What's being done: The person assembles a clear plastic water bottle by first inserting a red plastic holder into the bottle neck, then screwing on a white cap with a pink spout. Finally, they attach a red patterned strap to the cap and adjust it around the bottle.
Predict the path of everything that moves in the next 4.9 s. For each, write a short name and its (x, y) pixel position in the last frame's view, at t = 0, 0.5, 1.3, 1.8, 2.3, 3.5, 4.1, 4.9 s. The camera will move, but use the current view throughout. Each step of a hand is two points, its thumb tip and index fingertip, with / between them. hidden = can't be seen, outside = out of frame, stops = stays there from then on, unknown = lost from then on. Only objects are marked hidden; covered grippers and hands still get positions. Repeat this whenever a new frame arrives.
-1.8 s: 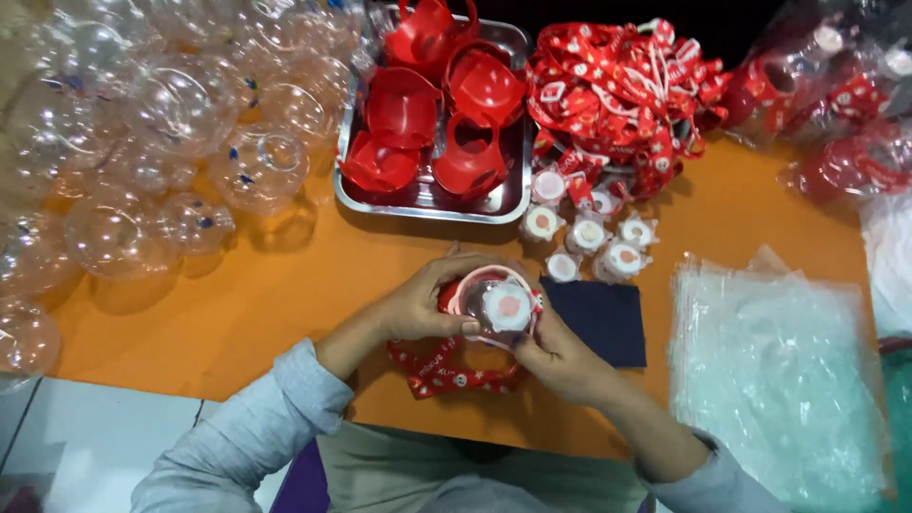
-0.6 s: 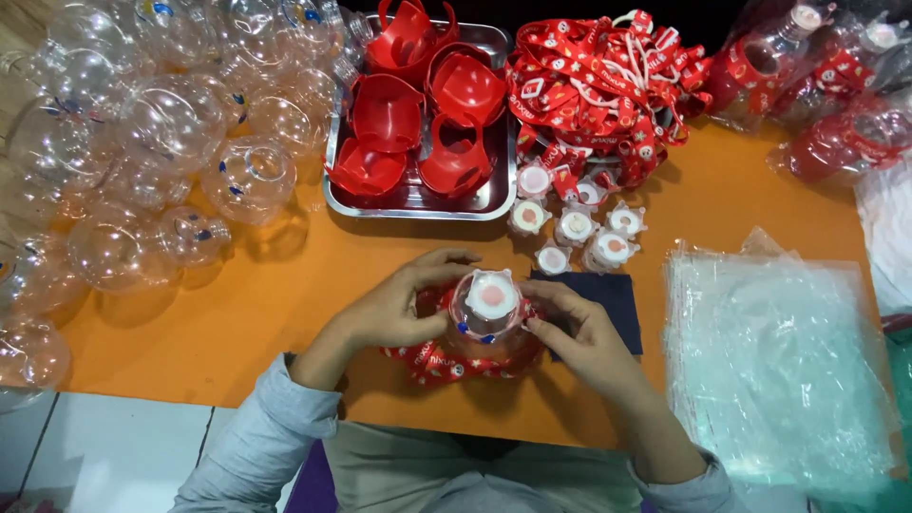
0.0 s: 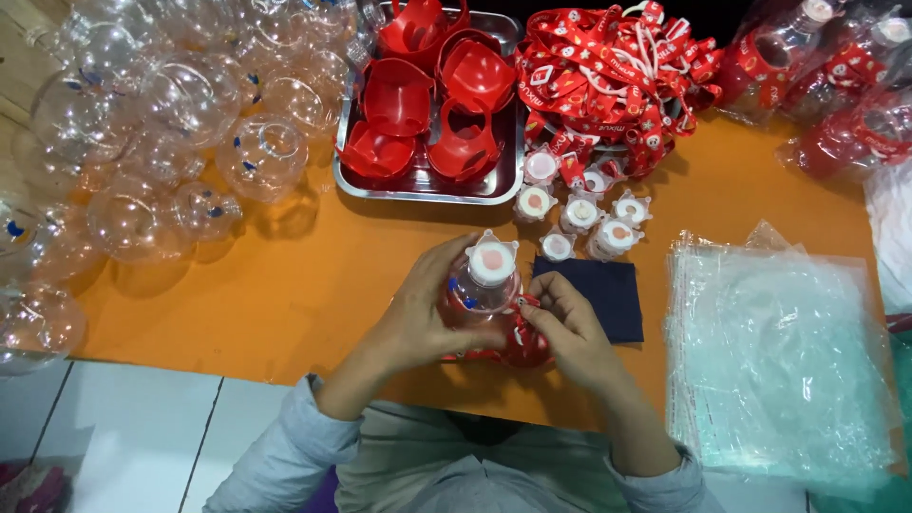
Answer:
clear bottle with white cap: (480, 289) (481, 296) (501, 316) (514, 311) (517, 319) (512, 324) (508, 316) (507, 326)
red patterned strap: (522, 339) (506, 354) (448, 320) (455, 328) (445, 342) (500, 370) (497, 370) (454, 358)
left hand: (502, 345)/(475, 236) (510, 330)/(477, 253) (462, 325)/(464, 292) (471, 328)/(457, 318) (465, 301)/(466, 323) (468, 306)/(460, 328) (451, 296)/(440, 322) (430, 329)/(434, 338)
right hand: (526, 308)/(521, 303) (535, 277)/(531, 281) (487, 370)/(486, 270) (496, 358)/(497, 268) (505, 364)/(499, 279) (571, 332)/(570, 350) (578, 317)/(586, 347) (586, 337)/(585, 347)

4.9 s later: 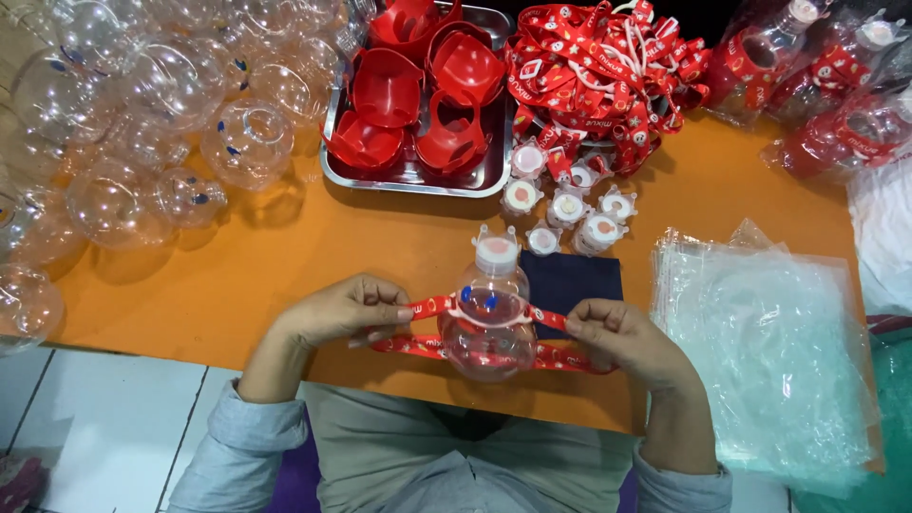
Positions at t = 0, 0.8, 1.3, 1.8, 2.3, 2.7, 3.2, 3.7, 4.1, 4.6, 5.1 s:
clear bottle with white cap: (489, 313) (501, 371) (631, 329) (626, 316) (623, 317) (597, 329) (585, 353) (555, 361) (549, 357) (543, 378) (598, 319)
red patterned strap: (435, 345) (438, 343) (479, 348) (487, 327) (469, 338) (443, 316) (459, 351) (459, 364) (466, 361) (454, 353) (441, 307)
left hand: (411, 316)/(416, 325) (450, 339)/(458, 345) (388, 347)/(410, 315) (435, 347)/(431, 310) (377, 352)/(357, 309) (338, 331)/(330, 303) (385, 341)/(369, 287) (484, 357)/(482, 351) (489, 357)/(477, 322) (460, 334)/(464, 338) (349, 309)/(370, 274)
right hand: (567, 325)/(566, 336) (483, 421)/(521, 321) (593, 360)/(643, 291) (597, 338)/(676, 287) (594, 346)/(669, 294) (563, 355)/(614, 299) (562, 388)/(609, 302) (546, 405)/(569, 311) (541, 400)/(565, 308) (535, 421)/(550, 328) (564, 358)/(615, 283)

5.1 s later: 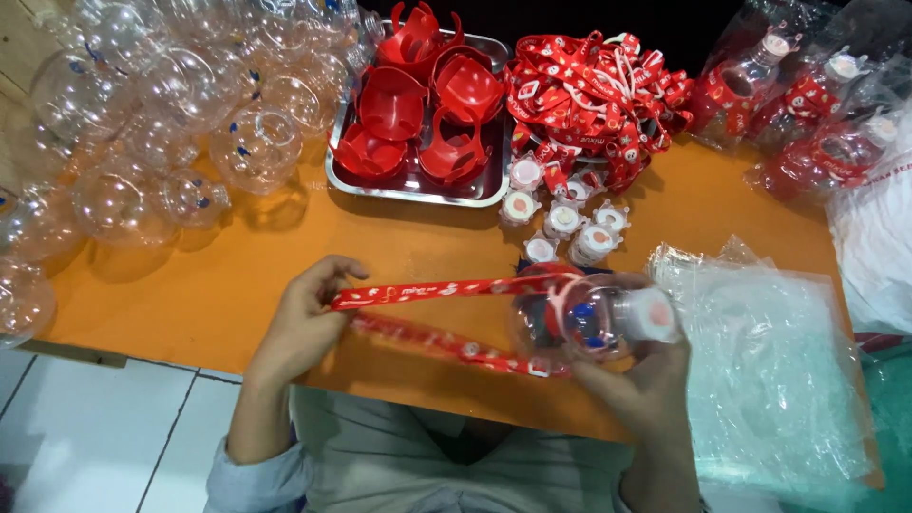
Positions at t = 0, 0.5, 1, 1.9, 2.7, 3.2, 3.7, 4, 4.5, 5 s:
clear bottle with white cap: (590, 316) (579, 303) (529, 277) (484, 281) stops
red patterned strap: (435, 313) (443, 349) (413, 357) (361, 340) (383, 342) (387, 366) (436, 383) (455, 363) (426, 364) (415, 371)
left hand: (343, 314)/(366, 279) (370, 402)/(399, 335) (344, 404)/(341, 343) (232, 416)/(253, 346) (313, 421)/(300, 375) (312, 440)/(298, 378) (424, 488)/(429, 343) (433, 421)/(459, 306) (394, 387)/(374, 315) (369, 446)/(341, 377)
right hand: (558, 356)/(605, 282) (551, 327)/(614, 272) (501, 315)/(541, 251) (480, 317)/(489, 263) (465, 313)/(476, 250) (485, 316)/(514, 224) (437, 442)/(436, 352) (470, 397)/(461, 370) (477, 394)/(496, 357) (458, 410)/(456, 399)

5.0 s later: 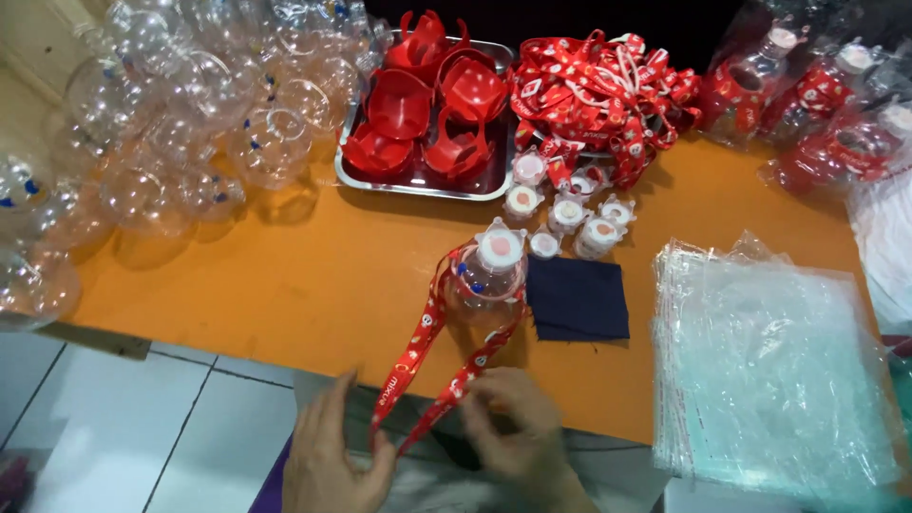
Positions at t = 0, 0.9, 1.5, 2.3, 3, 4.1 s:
clear bottle with white cap: (487, 275) (495, 283) (492, 289) (498, 291) (487, 299) (486, 284)
red patterned strap: (425, 363) (442, 399) (435, 389) (445, 389) (473, 397) (482, 324)
left hand: (379, 439)/(353, 369) (439, 276)/(443, 289) (452, 271)/(450, 278) (446, 282)/(446, 296) (433, 276)/(432, 291) (370, 296)/(372, 256)
right hand: (466, 401)/(465, 390) (474, 323)/(484, 258) (484, 330)/(485, 259) (503, 348)/(532, 277) (574, 308)/(560, 322) (625, 301)/(614, 279)

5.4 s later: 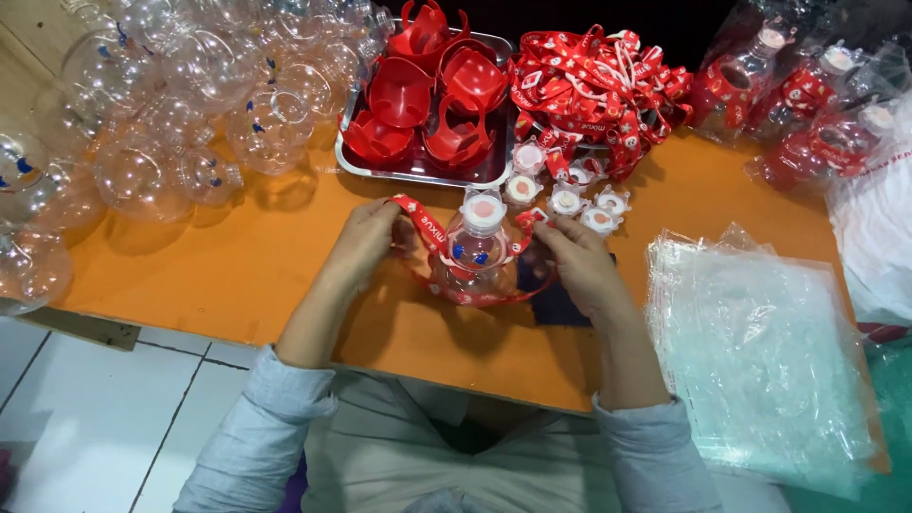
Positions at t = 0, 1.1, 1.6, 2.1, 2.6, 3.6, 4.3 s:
clear bottle with white cap: (473, 248) (465, 251) (459, 255) (468, 249) (471, 259) (470, 267) (470, 267)
red patterned strap: (456, 285) (456, 289) (469, 308) (450, 295) (453, 302) (456, 330) (460, 325)
left hand: (401, 203)/(415, 215) (431, 208)/(435, 217) (388, 243)/(399, 259) (412, 214)/(424, 224) (429, 222)/(441, 231) (357, 279)/(373, 247) (419, 329)/(417, 326)
right hand: (538, 225)/(530, 228) (513, 228)/(504, 242) (530, 246)/(527, 263) (524, 242)/(521, 256) (505, 217)/(499, 228) (610, 282)/(579, 260) (511, 354)/(514, 310)

